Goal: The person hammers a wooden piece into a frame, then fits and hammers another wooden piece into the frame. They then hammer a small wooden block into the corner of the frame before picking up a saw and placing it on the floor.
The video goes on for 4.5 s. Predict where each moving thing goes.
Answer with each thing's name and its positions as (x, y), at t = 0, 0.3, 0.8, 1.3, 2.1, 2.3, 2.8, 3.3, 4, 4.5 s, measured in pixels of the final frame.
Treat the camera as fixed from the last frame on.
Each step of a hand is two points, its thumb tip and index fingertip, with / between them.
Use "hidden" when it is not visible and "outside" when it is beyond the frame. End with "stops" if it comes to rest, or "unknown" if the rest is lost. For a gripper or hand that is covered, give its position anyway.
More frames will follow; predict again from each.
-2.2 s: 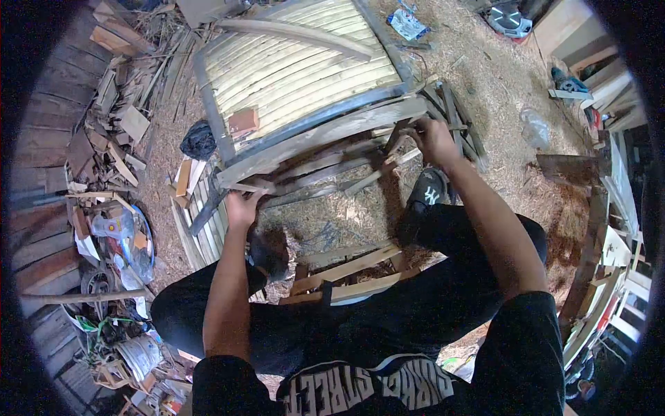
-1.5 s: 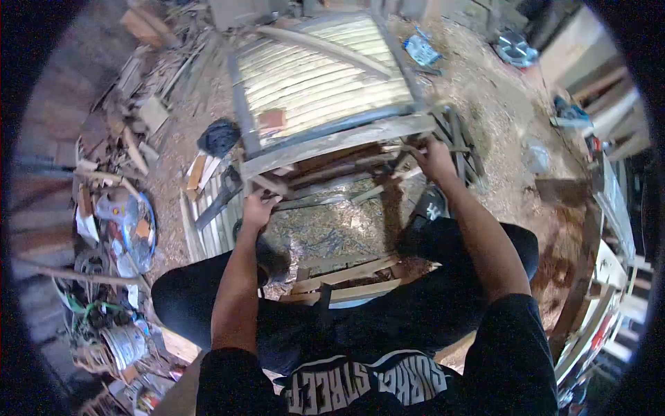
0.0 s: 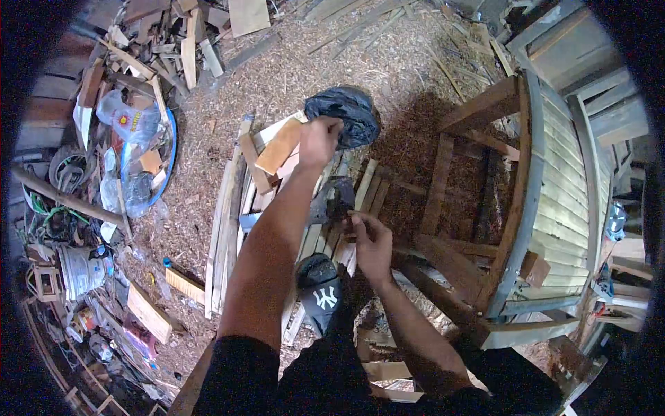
small metal nail: hidden hidden hidden (336, 221) (335, 223) (327, 225) hidden hidden (586, 334) (582, 326)
left hand: (340, 124)/(339, 121) (341, 130)/(342, 129) (331, 147)/(334, 142) (334, 223)/(333, 220) (327, 221)/(329, 220) (320, 222)/(325, 224) (275, 253)/(283, 250) unknown
right hand: (355, 217)/(349, 214) (353, 217)/(345, 217) (359, 214)/(354, 212) (342, 219)/(343, 220) (345, 219)/(343, 222) (348, 222)/(345, 224) (375, 381)/(381, 379) unknown

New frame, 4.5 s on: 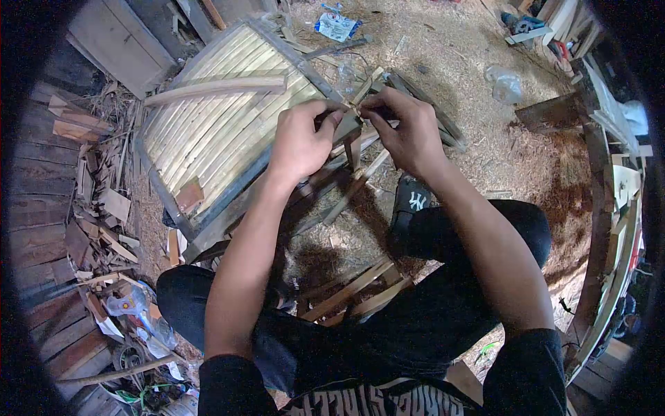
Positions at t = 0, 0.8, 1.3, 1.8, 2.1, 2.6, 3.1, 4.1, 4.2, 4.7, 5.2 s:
small metal nail: (351, 108) (350, 109) (355, 113) (355, 116) (359, 118) (359, 118) (359, 120) (364, 122) (364, 121) (364, 125) (365, 127)
left hand: (335, 115)/(337, 107) (339, 114)/(336, 109) (347, 118)/(345, 111) (345, 123)/(346, 113) (352, 125)/(347, 114) (349, 125)/(348, 113) (351, 127)/(348, 117) (362, 127)/(352, 120) (361, 126)/(351, 120) (362, 127)/(351, 124) (362, 129)/(355, 125)
right hand: (368, 116)/(373, 107) (368, 123)/(365, 113) (369, 124)/(366, 114) (369, 124)/(364, 112) (372, 125)/(364, 112) (373, 125)/(367, 114) (372, 126)/(367, 115) (454, 65)/(443, 65) (451, 69)/(441, 73) (414, 129)/(407, 136) (382, 124)/(379, 131)

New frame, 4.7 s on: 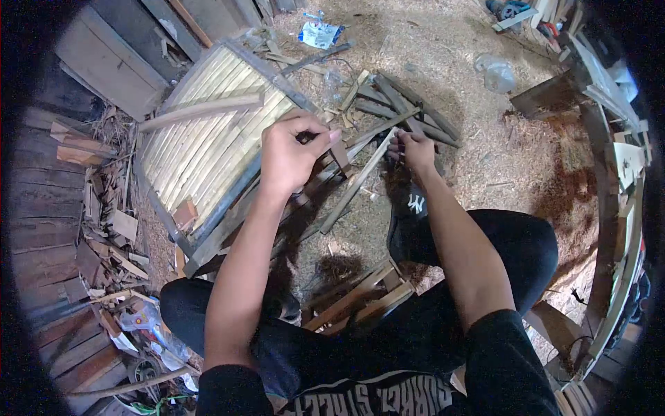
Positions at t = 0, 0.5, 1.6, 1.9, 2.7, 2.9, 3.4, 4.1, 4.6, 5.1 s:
hammer with wooden handle: (384, 126) (380, 125) (378, 120) (381, 131) (380, 140) (373, 148) (389, 134) (402, 119) (408, 120) (400, 146)
left hand: (334, 135)/(324, 132) (335, 136)/(328, 133) (332, 139)/(327, 136) (335, 139)/(327, 135) (339, 140)/(332, 137) (335, 143)/(328, 140) (339, 145)/(334, 139) (324, 142)/(332, 127) stops
right hand: (400, 130)/(394, 137) (371, 127)/(369, 134) (377, 118)/(374, 121) (390, 122)/(382, 122) (442, 170)/(421, 133) (444, 173)/(419, 138) (461, 168)/(428, 128) (459, 159)/(435, 115) (457, 157)/(434, 116) (450, 175)/(426, 136)

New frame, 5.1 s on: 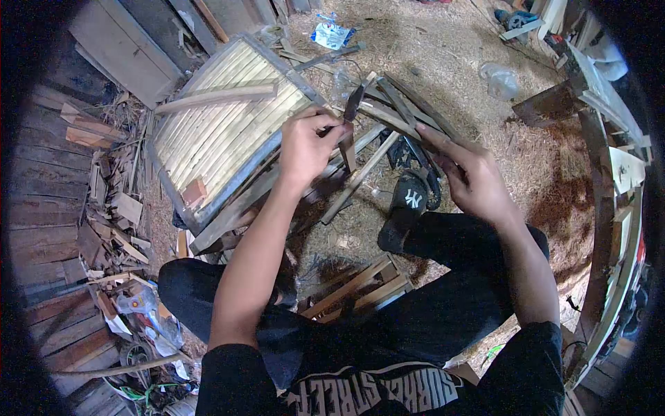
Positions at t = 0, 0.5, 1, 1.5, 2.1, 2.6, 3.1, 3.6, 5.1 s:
hammer with wooden handle: (391, 120) (390, 115) (388, 118) (388, 118) (387, 131) (395, 109) (397, 106) (399, 105) (392, 127)
small metal nail: (347, 124) (351, 128) (351, 129) (352, 130) (351, 133) (357, 134) (356, 126) (358, 128) (354, 133)
left hand: (345, 128)/(340, 121) (345, 132)/(344, 127) (348, 134)/(347, 128) (347, 134)/(344, 129) (350, 136)/(344, 131) (349, 141)/(347, 128) (348, 131)/(351, 125) (351, 132)/(355, 125) (349, 137)/(352, 131)
right hand: (442, 162)/(421, 125) (446, 166)/(420, 124) (456, 171)/(420, 124) (456, 169)/(421, 125) (458, 170)/(424, 126) (459, 156)/(428, 117) (459, 152)/(430, 114) (461, 153)/(432, 114) (463, 170)/(428, 128)

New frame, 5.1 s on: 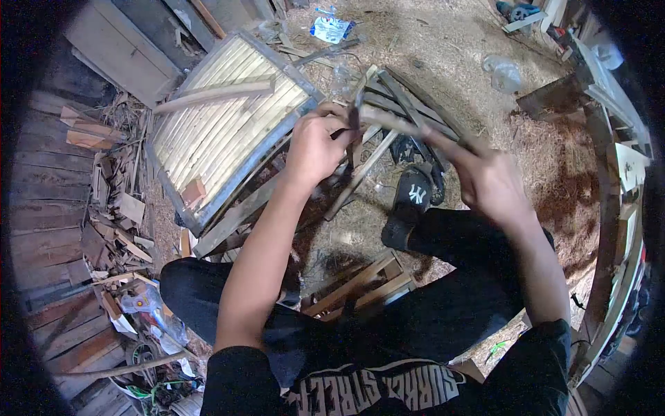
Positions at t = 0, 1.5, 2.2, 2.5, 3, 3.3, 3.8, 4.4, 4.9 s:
hammer with wooden handle: (393, 122) (394, 126) (393, 122) (391, 116) (400, 92) (391, 105) (386, 112) (388, 119) (390, 113)
left hand: (348, 133)/(352, 127) (358, 140)/(352, 120) (345, 144)/(334, 130) (347, 140)/(337, 128) (348, 142)/(337, 133) (351, 143)/(340, 135) (347, 147)/(336, 144) (350, 144)/(336, 137) (346, 144)/(330, 137)
right hand: (467, 167)/(430, 123) (462, 171)/(430, 130) (452, 167)/(428, 127) (456, 170)/(425, 124) (458, 160)/(427, 112) (464, 166)/(428, 116) (458, 171)/(424, 122) stops

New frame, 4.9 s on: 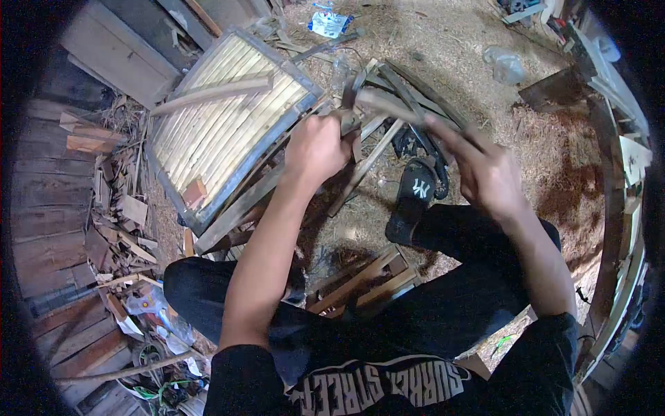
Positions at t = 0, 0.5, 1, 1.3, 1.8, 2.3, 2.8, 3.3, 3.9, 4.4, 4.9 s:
hammer with wooden handle: (391, 107) (390, 108) (395, 101) (395, 104) (386, 124) (386, 123) (385, 120) (384, 123) (389, 111) (400, 71) (387, 108)
right hand: (463, 164)/(429, 118) (461, 164)/(422, 124) (458, 164)/(433, 114) (459, 162)/(423, 123) (460, 164)/(426, 121) (463, 166)/(431, 118) (452, 171)/(420, 122) (455, 178)/(420, 123) (470, 165)/(425, 126) (461, 142)/(442, 90) (462, 154)/(421, 122)

